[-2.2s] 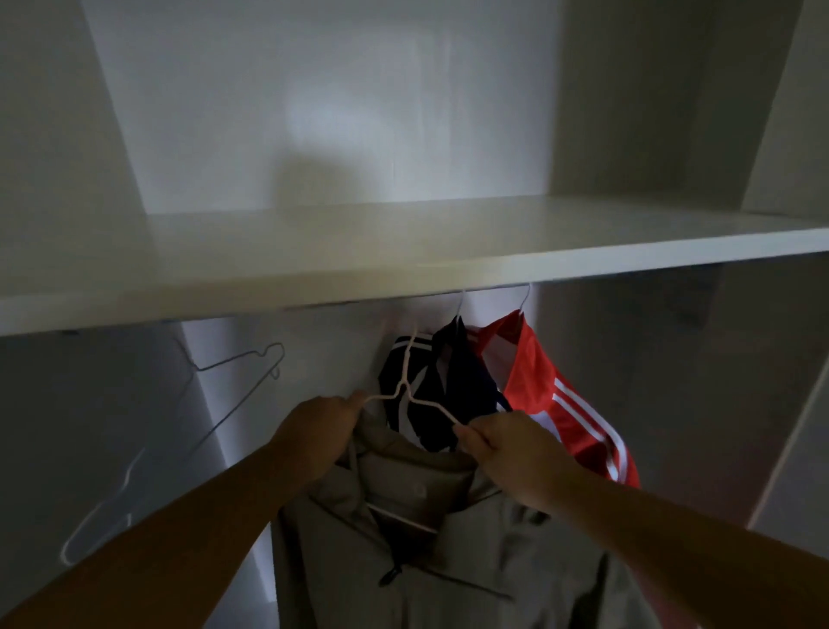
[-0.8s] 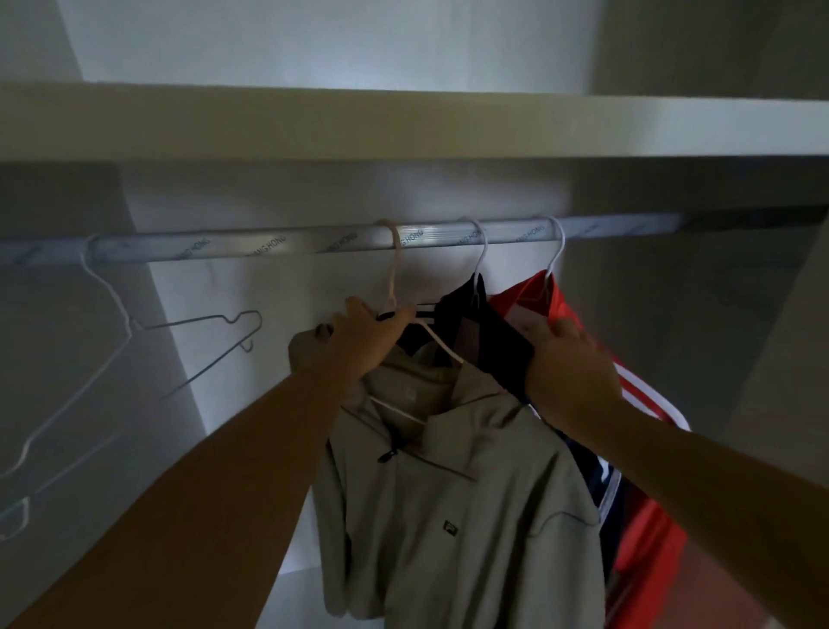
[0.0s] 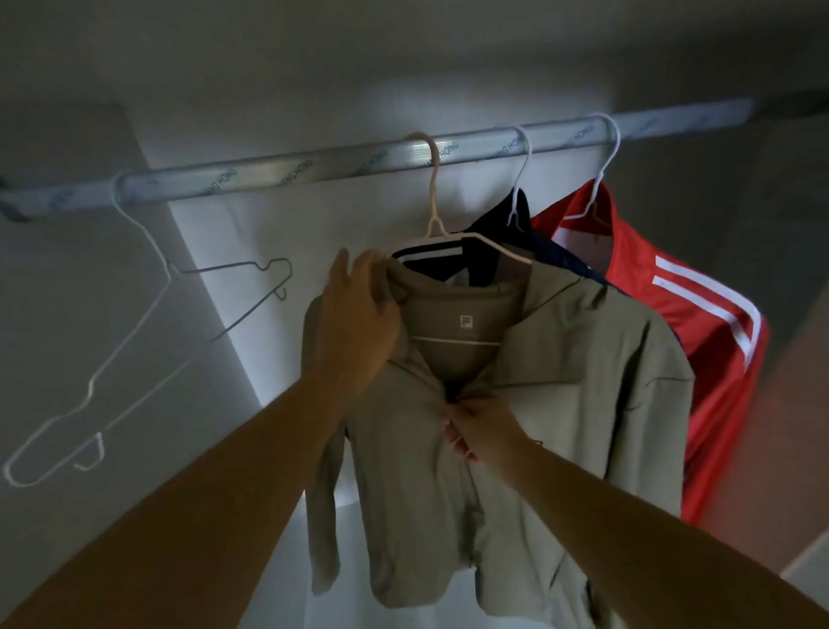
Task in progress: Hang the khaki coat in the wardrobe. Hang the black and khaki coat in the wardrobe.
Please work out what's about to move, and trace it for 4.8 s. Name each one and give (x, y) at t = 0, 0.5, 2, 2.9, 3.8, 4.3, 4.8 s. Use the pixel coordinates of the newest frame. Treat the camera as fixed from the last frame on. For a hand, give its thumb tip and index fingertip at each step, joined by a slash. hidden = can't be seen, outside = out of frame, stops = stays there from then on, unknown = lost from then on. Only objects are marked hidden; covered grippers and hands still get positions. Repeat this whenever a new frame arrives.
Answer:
khaki zip-up coat: (486, 447) (495, 449) (493, 429) hidden hidden hidden hidden
left hand: (384, 298)/(376, 255) (452, 431)/(446, 447) (488, 336)/(471, 334) unknown
right hand: (446, 408)/(443, 421) (454, 408)/(452, 434) (510, 401)/(508, 396) unknown

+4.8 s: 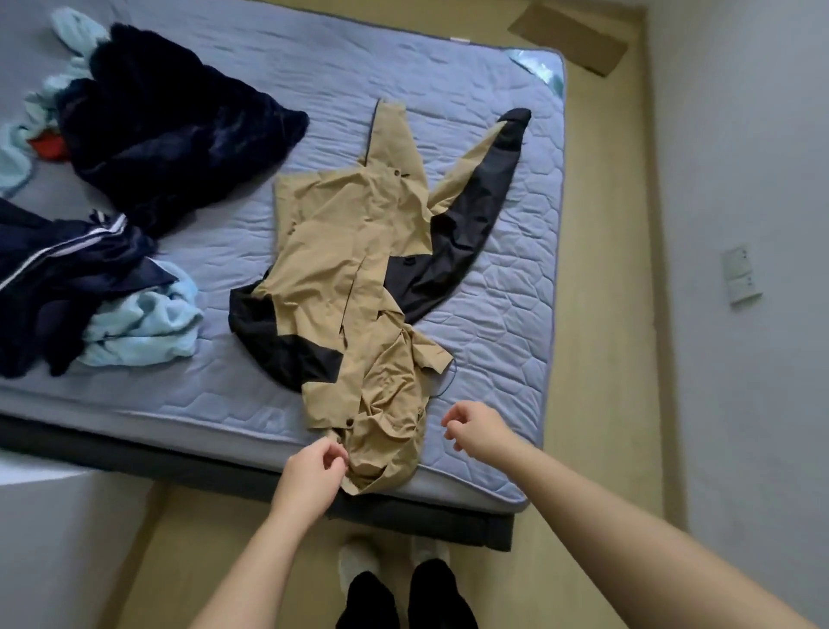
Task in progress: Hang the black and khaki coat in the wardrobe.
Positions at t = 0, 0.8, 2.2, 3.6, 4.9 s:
black and khaki hooded coat: (363, 272) (357, 299) (360, 299) (175, 118) outside
left hand: (340, 459)/(351, 462) (311, 375)/(312, 379) (289, 356)/(288, 360) unknown
right hand: (454, 422)/(441, 425) (420, 349)/(416, 343) (478, 331)/(480, 331) unknown

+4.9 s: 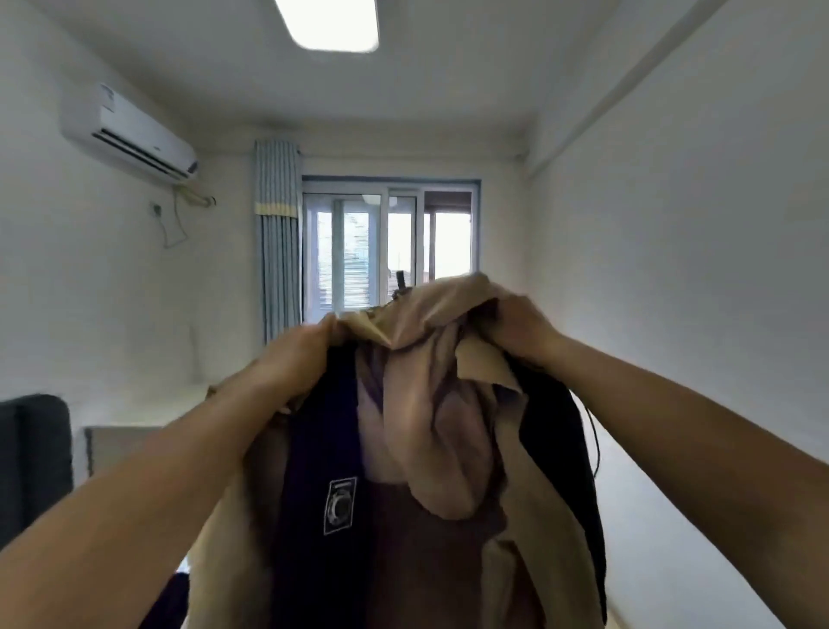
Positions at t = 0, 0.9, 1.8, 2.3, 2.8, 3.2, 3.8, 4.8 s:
black and khaki hooded coat: (408, 480) (439, 582) (420, 546) (383, 571) outside outside outside outside
left hand: (312, 338)/(320, 327) (378, 436)/(404, 435) (441, 394)/(419, 376) (316, 400)/(306, 401) (302, 494)/(286, 498) (317, 468)/(326, 473) (403, 511)/(386, 509) outside
right hand: (475, 310)/(476, 313) (466, 432)/(452, 427) (431, 419)/(445, 432) (550, 432)/(544, 438) (601, 452)/(595, 459) (597, 476)/(579, 459) (465, 485)/(470, 473) outside

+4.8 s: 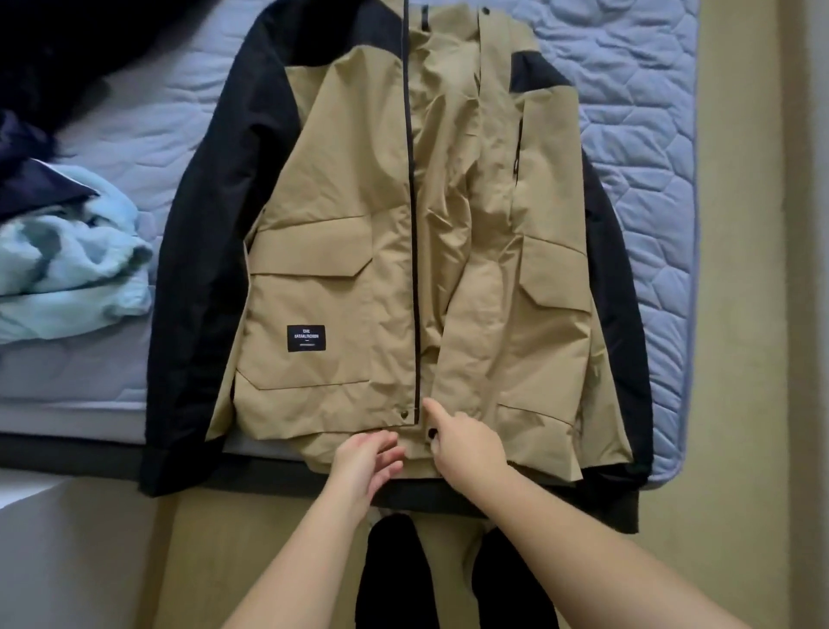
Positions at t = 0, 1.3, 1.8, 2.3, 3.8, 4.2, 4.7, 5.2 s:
black and khaki hooded coat: (408, 240) (411, 256) (415, 258) (417, 254) stops
left hand: (386, 435)/(386, 435) (416, 410)/(414, 423) (442, 408)/(444, 414) (435, 400)/(440, 408) (443, 397)/(436, 428) (434, 402)/(441, 430) (429, 404)/(434, 440) (410, 422)/(412, 458)
right hand: (434, 425)/(424, 399) (466, 437)/(465, 441) (456, 425)/(454, 413) (450, 416)/(455, 409) (456, 398)/(452, 410) (457, 397)/(479, 424) (459, 405)/(462, 430) (471, 339)/(461, 344)

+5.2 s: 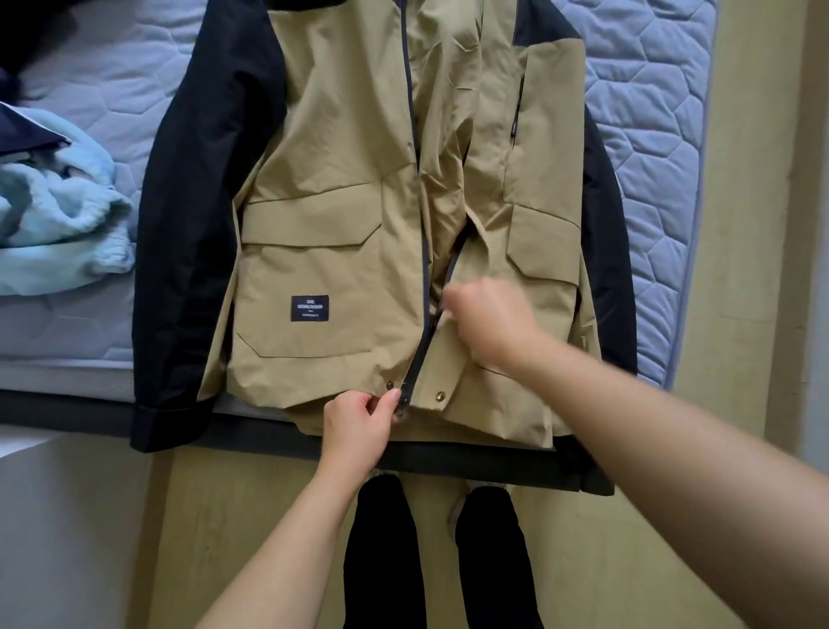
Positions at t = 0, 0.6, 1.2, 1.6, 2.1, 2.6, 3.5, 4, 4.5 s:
black and khaki hooded coat: (408, 208) (407, 203) (407, 226) (408, 218) (408, 254) (414, 242) (408, 249) stops
left hand: (396, 386)/(398, 421) (425, 319)/(405, 313) (361, 365)/(352, 364) (435, 233)/(421, 240) (369, 316)/(365, 319) (449, 164)/(438, 166) (451, 188)/(437, 198) (441, 199)/(429, 209) (435, 205)/(423, 215)
right hand: (461, 305)/(450, 310) (447, 281)/(448, 293) (499, 165)/(475, 174) (474, 162)/(469, 175) (505, 130)/(483, 135) (479, 96)/(483, 115) (523, 135)/(556, 76) (456, 160)/(455, 139) (477, 139)/(462, 141)

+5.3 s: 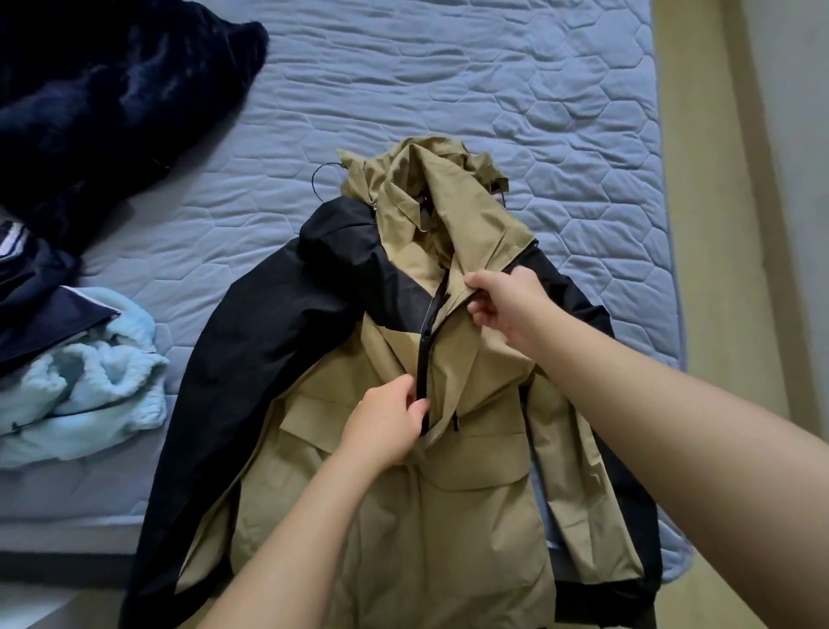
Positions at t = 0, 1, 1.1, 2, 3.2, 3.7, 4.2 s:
black and khaki hooded coat: (408, 415) (452, 481) (452, 494) hidden hidden hidden hidden
left hand: (425, 397)/(415, 407) (381, 415)/(393, 386) (373, 400)/(384, 384) unknown
right hand: (464, 280)/(474, 282) (544, 403)/(536, 404) (558, 395)/(543, 398) unknown

